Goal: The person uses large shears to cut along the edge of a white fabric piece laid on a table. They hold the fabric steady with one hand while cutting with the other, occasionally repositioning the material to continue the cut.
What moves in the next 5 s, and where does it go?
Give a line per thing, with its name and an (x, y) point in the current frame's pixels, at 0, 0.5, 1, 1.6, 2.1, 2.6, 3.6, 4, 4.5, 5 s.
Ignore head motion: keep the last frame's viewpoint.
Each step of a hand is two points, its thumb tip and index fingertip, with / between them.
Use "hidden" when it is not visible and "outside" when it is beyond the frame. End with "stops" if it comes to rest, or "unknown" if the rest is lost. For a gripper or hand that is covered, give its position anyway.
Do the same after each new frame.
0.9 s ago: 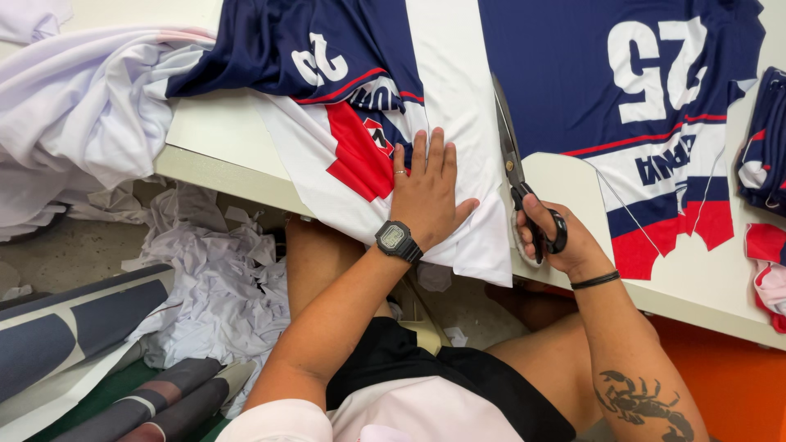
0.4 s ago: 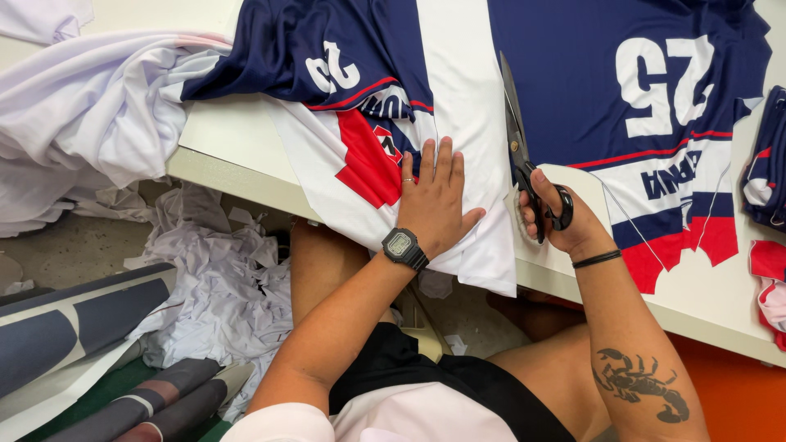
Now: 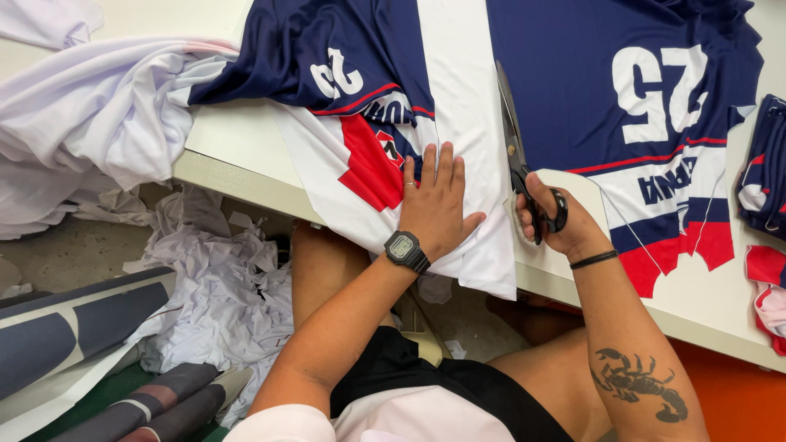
large black-handled shears: (518, 160) (515, 130) (514, 116) (509, 106) (508, 84) (504, 76) (502, 44) (500, 28) (496, 10) (562, 65)
right hand: (531, 171)/(524, 203) (529, 138)/(520, 175) (532, 120)/(521, 161) (516, 115)/(517, 148) (524, 81)/(515, 126) (509, 78)/(512, 116) (510, 40)/(510, 82) (515, 21)/(508, 69) (506, 4)/(504, 52) (535, 119)/(565, 129)

